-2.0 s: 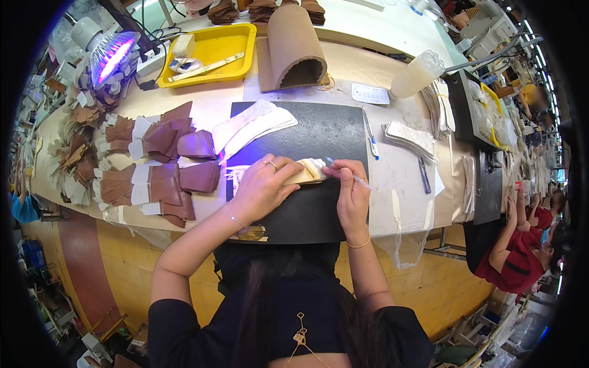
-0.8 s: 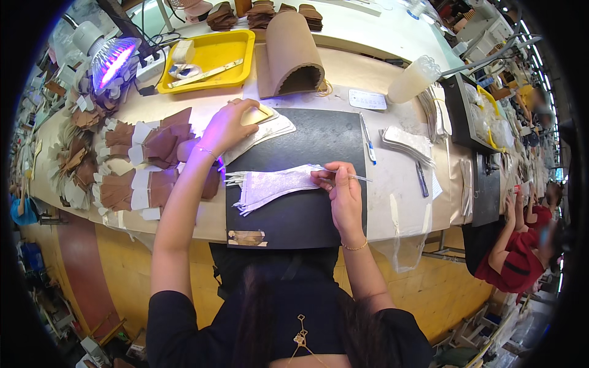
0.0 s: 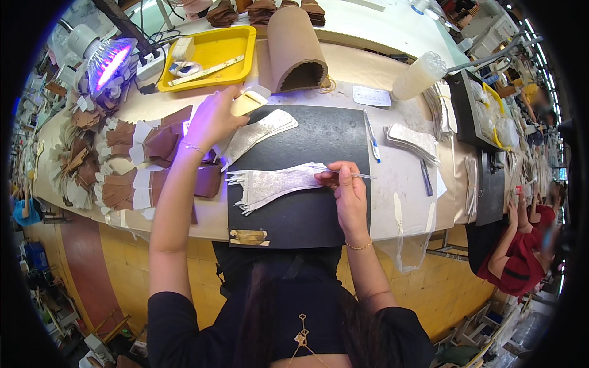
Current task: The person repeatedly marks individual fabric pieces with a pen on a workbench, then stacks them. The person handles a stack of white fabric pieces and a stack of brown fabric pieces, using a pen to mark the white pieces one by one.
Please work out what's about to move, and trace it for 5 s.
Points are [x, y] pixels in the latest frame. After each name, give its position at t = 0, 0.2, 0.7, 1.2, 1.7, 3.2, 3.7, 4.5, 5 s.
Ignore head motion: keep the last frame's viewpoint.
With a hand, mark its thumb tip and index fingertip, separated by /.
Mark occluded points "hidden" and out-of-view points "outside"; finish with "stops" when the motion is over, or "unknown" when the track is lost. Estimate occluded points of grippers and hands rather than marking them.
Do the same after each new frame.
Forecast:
blue-tipped marking pen: [348, 174] [347, 173] [350, 171] [352, 173] [355, 178] [358, 194] [356, 187] [350, 184] [351, 183]
pale yellow marking template: [224, 111] [242, 125] [235, 135] [251, 126] [279, 176] [284, 177] [281, 175] stops
white fabric piece: [228, 113] [249, 129] [253, 128] [262, 129] stops
left hand: [245, 117]/[235, 98] [258, 131]/[256, 109] [260, 140]/[249, 121] [275, 134]/[273, 104] [299, 187]/[302, 152] [304, 188]/[304, 177] [298, 184]/[297, 167] [297, 186]/[294, 171] [296, 183]/[289, 172]
right hand: [346, 166]/[328, 166] [345, 166]/[326, 167] [354, 165]/[338, 165] [356, 168]/[341, 167] [353, 172]/[339, 170] [343, 185]/[343, 189] [344, 179]/[340, 179] [340, 178]/[335, 170] [345, 178]/[336, 170]

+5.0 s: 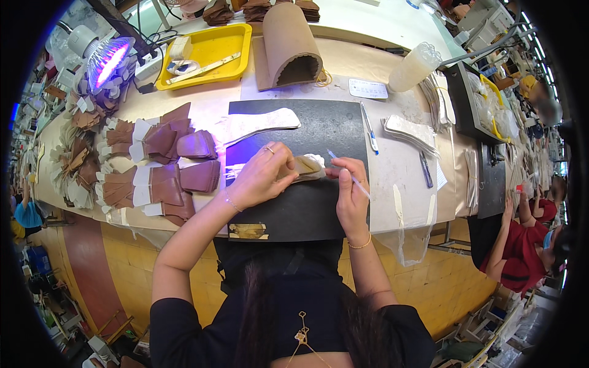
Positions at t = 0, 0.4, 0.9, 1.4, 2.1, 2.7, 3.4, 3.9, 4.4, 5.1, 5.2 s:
blue-tipped marking pen: [349, 175] [344, 165] [340, 167] [346, 166] [339, 144] [301, 143] [323, 131] [331, 134] stops
pale yellow marking template: [277, 169] [255, 155] [249, 116] [242, 113] [243, 122] [239, 121] [224, 151] [248, 125] [256, 126] stops
white fabric piece: [279, 170] [266, 155] [255, 123] [259, 123] [259, 123] [241, 113] [223, 155] [267, 174] stops
left hand: [294, 176]/[286, 165] [279, 166]/[264, 152] [268, 122]/[264, 109] [263, 121]/[263, 103] [265, 129]/[267, 113] [259, 123]/[260, 100] [248, 155]/[258, 114] [274, 138]/[274, 114] [275, 136]/[273, 127] stops
right hand: [342, 169]/[333, 162] [338, 160]/[324, 154] [334, 160]/[323, 156] [339, 161]/[328, 156] [326, 133]/[317, 128] [290, 143]/[292, 136] [309, 128]/[311, 124] [319, 126]/[319, 126] [320, 129]/[320, 129] [321, 127]/[318, 123] [319, 123]/[314, 119]

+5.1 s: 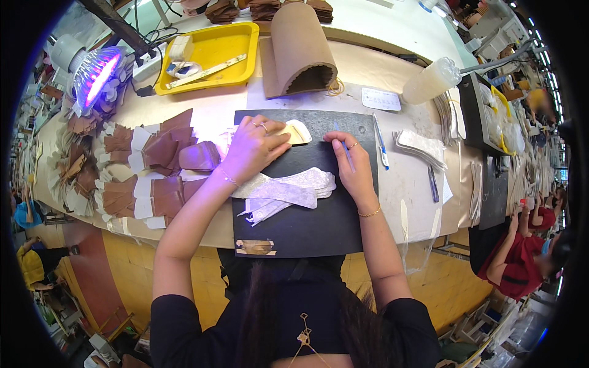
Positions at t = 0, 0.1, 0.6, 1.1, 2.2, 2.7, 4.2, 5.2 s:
blue-tipped marking pen: [345, 149] [346, 150] [318, 137] [338, 144] [350, 154] [355, 154] [339, 180] [343, 177]
pale yellow marking template: [264, 137] [265, 136] [261, 138] [261, 136] [257, 151] [257, 137] [277, 183] [278, 183]
white fabric piece: [275, 191] [275, 191] [275, 191] [275, 191] [265, 145] [267, 133] stops
left hand: [286, 147]/[285, 138] [286, 148]/[286, 138] [287, 146]/[287, 138] [285, 142]/[286, 129] [275, 156]/[284, 140] [273, 143]/[283, 128] [304, 191]/[306, 180] [297, 193]/[297, 178]
right hand: [332, 140]/[328, 135] [331, 138]/[325, 132] [303, 133]/[303, 129] [324, 138]/[325, 142] [346, 145]/[340, 149] [347, 145]/[341, 147] [323, 176]/[324, 176] [333, 169]/[328, 161]

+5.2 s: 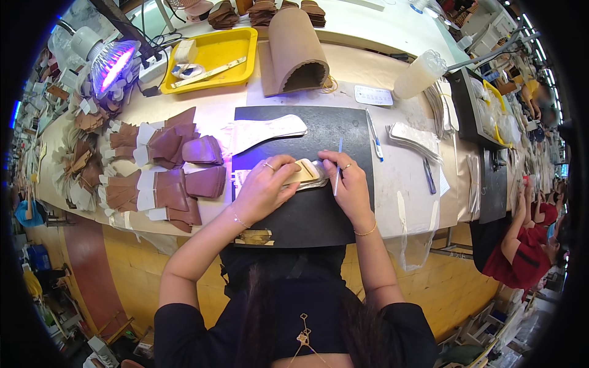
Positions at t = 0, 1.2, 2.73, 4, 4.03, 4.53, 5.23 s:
blue-tipped marking pen: [338, 167] [337, 179] [346, 185] [347, 178] [347, 178] [347, 175] [354, 172]
pale yellow marking template: [276, 175] [258, 127] [284, 178] [262, 171] [262, 168] [252, 118] [288, 177]
white fabric piece: [280, 178] [263, 132] [265, 130] [265, 130] [265, 130] hidden hidden
white fabric piece: hidden [283, 180] [283, 180] [266, 170] [264, 165] [262, 124] [267, 129]
left hand: [294, 185]/[294, 169] [276, 130]/[276, 109] [303, 188]/[303, 178] [286, 181]/[286, 162] [283, 175]/[283, 156] [274, 124]/[274, 111] [308, 186]/[310, 177]
right hand: [328, 160]/[323, 153] [325, 175]/[321, 169] [327, 173]/[321, 169] [336, 166]/[328, 167] [336, 166]/[328, 168] [337, 162]/[329, 165] [350, 159]/[338, 160]

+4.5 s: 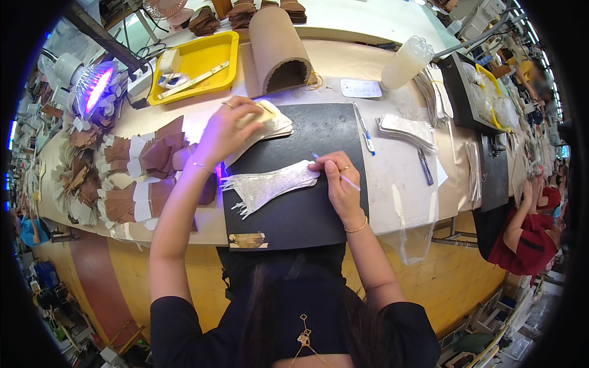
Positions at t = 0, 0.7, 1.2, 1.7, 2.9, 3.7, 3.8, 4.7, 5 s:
blue-tipped marking pen: [337, 172] [345, 168] [343, 170] [338, 182] [340, 174] [345, 170] [345, 169] [331, 173] [336, 192]
pale yellow marking template: [237, 122] [278, 179] [280, 178] [279, 179] [226, 128] [275, 181] stops
white fabric piece: [273, 182] [273, 182] [273, 182] [273, 182] [232, 126] [252, 133] stops
left hand: [260, 126]/[259, 113] [299, 186]/[300, 176] [303, 185]/[304, 176] [305, 185]/[305, 176] [250, 122]/[250, 108] [294, 190]/[296, 171] [298, 188]/[299, 174] stops
right hand: [325, 160]/[318, 163] [339, 155]/[327, 158] [334, 156]/[325, 161] [318, 165]/[320, 176] [328, 157]/[322, 165] [332, 155]/[327, 160] [332, 156]/[328, 161] [312, 166]/[318, 168] [314, 181]/[319, 183]

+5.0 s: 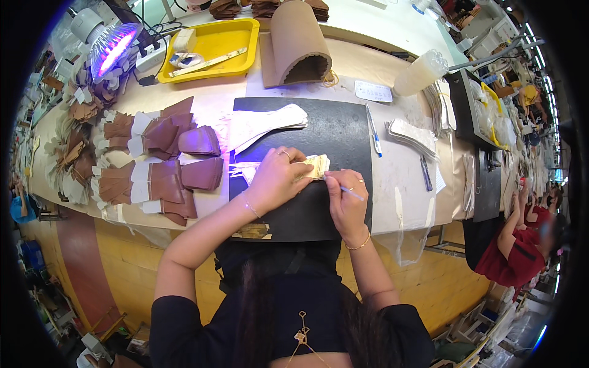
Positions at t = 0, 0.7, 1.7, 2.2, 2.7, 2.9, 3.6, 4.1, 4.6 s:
blue-tipped marking pen: [344, 189] [345, 185] [358, 182] [355, 180] [351, 181] [344, 186] [342, 193] [346, 184] [344, 185]
pale yellow marking template: [283, 169] [280, 164] [250, 126] [284, 171] [285, 171] [283, 172] [284, 171] [276, 164] [276, 165]
white fabric piece: [285, 172] [283, 166] [255, 124] [261, 118] stops
left hand: [308, 179]/[308, 168] [303, 172]/[300, 154] [281, 138]/[278, 123] [304, 184]/[305, 171] [306, 186]/[307, 172] [306, 184]/[307, 170] [307, 183]/[307, 170] [302, 171]/[297, 152] [302, 172]/[299, 155]
right hand: [325, 176]/[329, 178] [335, 174]/[329, 169] [352, 173]/[345, 165] [348, 171]/[340, 164] [342, 170]/[335, 165] [328, 172]/[325, 171] [324, 179]/[324, 179] [337, 172]/[332, 168] [336, 173]/[331, 167]

